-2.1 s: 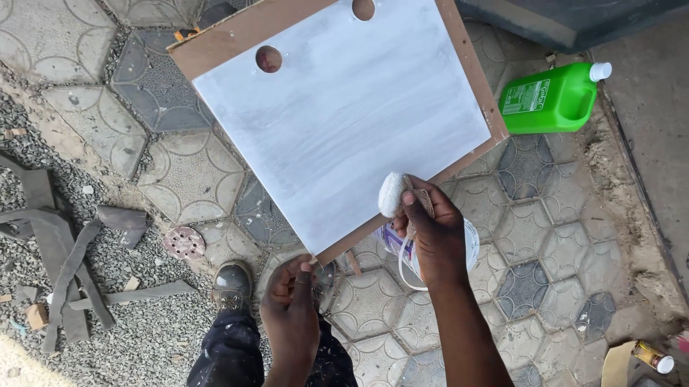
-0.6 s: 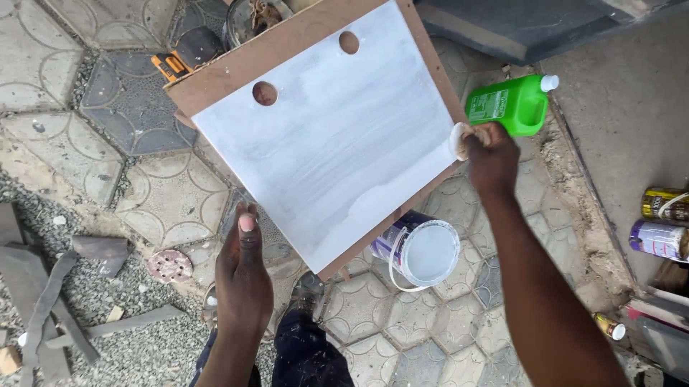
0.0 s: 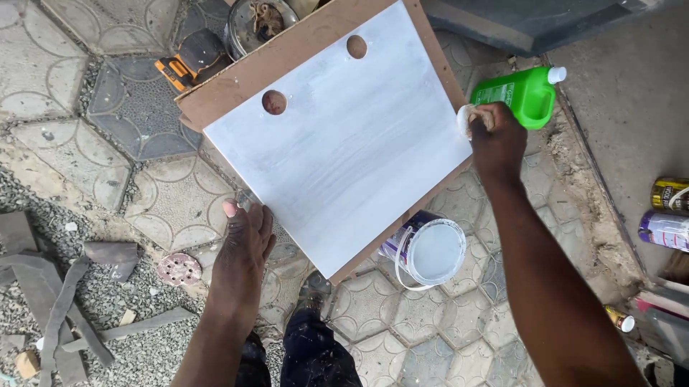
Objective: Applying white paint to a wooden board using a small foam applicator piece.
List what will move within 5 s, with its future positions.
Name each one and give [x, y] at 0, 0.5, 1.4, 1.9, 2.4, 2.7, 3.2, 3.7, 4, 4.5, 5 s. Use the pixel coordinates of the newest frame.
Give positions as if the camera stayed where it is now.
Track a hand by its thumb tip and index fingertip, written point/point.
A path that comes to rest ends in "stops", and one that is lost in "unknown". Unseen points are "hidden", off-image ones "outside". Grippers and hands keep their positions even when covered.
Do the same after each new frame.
small white foam applicator: [468, 120] [360, 201] [432, 273] [433, 236] [430, 235] [418, 244] [426, 240] [427, 235] [425, 247] [428, 253] [437, 246]
left hand: [229, 208]/[254, 200] [218, 160]/[237, 167] [402, 255]/[407, 248] [435, 270]/[417, 254] [432, 265]/[408, 249] [422, 264]/[405, 250] [422, 272]/[410, 252] [422, 271]/[413, 251] [416, 266]/[409, 249] [413, 270]/[409, 252] [417, 284]/[414, 275]
right hand: [476, 117]/[477, 109] [368, 205]/[358, 194] [447, 269]/[445, 258] [429, 237]/[426, 230] [428, 237]/[423, 230] [426, 242]/[423, 245] [433, 238]/[428, 233] [426, 235]/[419, 238] [432, 248]/[432, 249] [426, 244]/[433, 252] [451, 256]/[435, 240]

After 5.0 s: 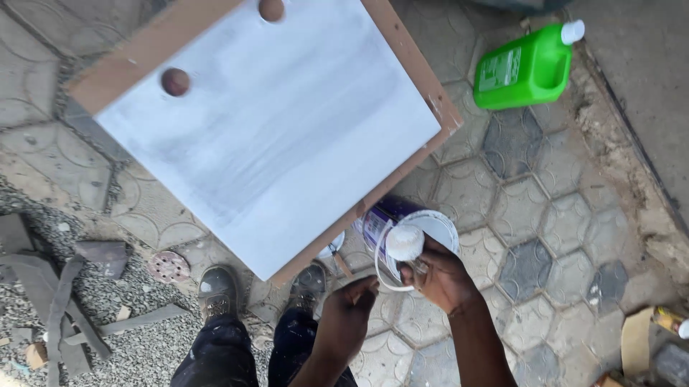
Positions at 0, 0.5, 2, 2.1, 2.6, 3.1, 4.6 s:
small white foam applicator: [405, 243] [299, 169] [399, 69] [385, 64] [412, 53] [386, 61] [415, 231]
left hand: [374, 287]/[376, 277] [115, 175]/[127, 175] [133, 157]/[122, 172] [121, 160]/[106, 156] [108, 101]/[109, 104] [76, 86]/[95, 111] [398, 286]/[387, 261]
right hand: [419, 254]/[405, 235] [307, 176]/[304, 158] [404, 62]/[408, 66] [391, 57]/[398, 57] [418, 46]/[422, 42] [393, 60]/[394, 50] [410, 235]/[405, 237]

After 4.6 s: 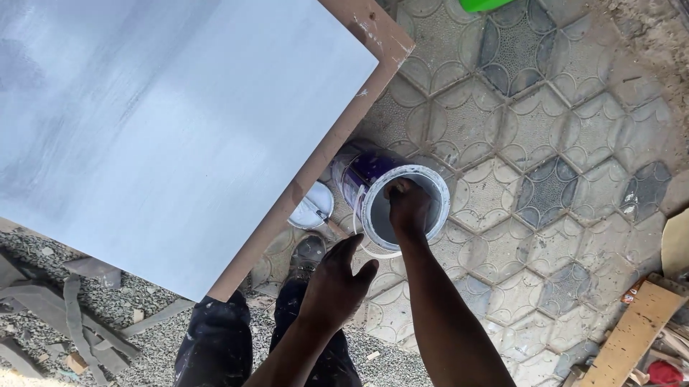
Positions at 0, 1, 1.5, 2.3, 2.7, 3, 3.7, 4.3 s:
small white foam applicator: [396, 187] [389, 219] [392, 222] [275, 173] [68, 96] [38, 148] outside outside
white painted board with two holes: [156, 108] [156, 108] [156, 108] [156, 108] [158, 104] [178, 104] [151, 104] [148, 101]
left hand: [374, 264]/[361, 234] [357, 262]/[357, 222] [356, 261]/[358, 222] [168, 254]/[197, 237] outside outside outside outside
right hand: [392, 193]/[386, 196] [388, 209]/[398, 215] [392, 205]/[403, 211] [291, 180]/[288, 145] [47, 90]/[89, 76] [33, 128]/[42, 121] outside outside

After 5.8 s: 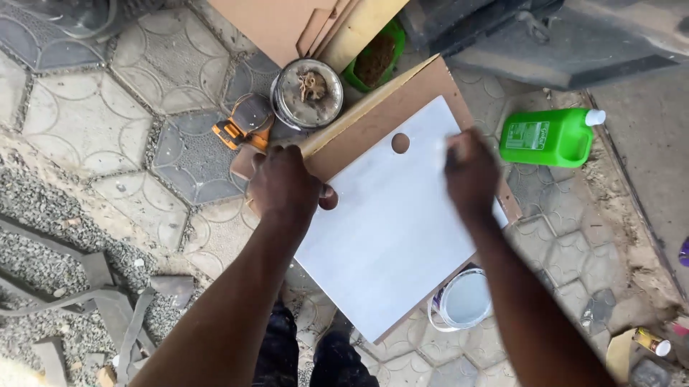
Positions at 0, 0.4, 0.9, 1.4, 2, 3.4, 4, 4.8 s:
small white foam applicator: [449, 151] [460, 236] [472, 330] [468, 289] [461, 282] [462, 305] [409, 226] [375, 182]
left hand: [325, 205]/[299, 173] [329, 206]/[304, 177] [425, 307]/[430, 306] [467, 365]/[466, 355] [458, 355]/[451, 343] [451, 366]/[453, 368] [307, 184]/[291, 165] [331, 147]/[304, 159]
right hand: [455, 146]/[452, 144] [258, 332]/[263, 328] [486, 334]/[482, 326] [466, 292]/[465, 281] [460, 285]/[453, 284] [466, 291]/[463, 299] [425, 221]/[407, 212] [365, 178]/[365, 174]

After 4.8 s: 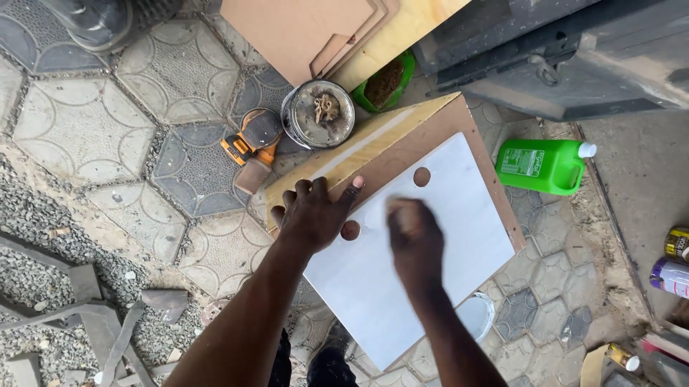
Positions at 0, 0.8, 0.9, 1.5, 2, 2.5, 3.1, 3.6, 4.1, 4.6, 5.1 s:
small white foam applicator: [401, 213] [466, 150] [432, 176] [377, 234] [341, 237] [330, 250] [391, 187] [479, 154] [413, 292] [467, 335] [483, 358]
white painted board with two holes: [409, 247] [409, 247] [409, 247] [409, 247] [409, 247] [409, 247] [409, 247] [409, 247] [412, 245] [412, 246] [421, 267]
left hand: [363, 178]/[326, 184] [359, 175]/[328, 180] [361, 176]/[328, 182] [359, 183]/[328, 181] [346, 158]/[323, 176] [340, 155]/[323, 177] [349, 157]/[325, 181] [356, 173]/[323, 181] [351, 234]/[337, 205] [345, 235]/[334, 217] [376, 268]/[366, 246]
right hand: [391, 208]/[390, 204] [469, 146]/[470, 142] [432, 175]/[434, 171] [373, 236]/[373, 226] [341, 239]/[340, 231] [331, 249]/[328, 244] [391, 188]/[392, 183] [487, 146]/[494, 145] [428, 297]/[426, 291] [480, 349]/[477, 337] [476, 364]/[457, 364]

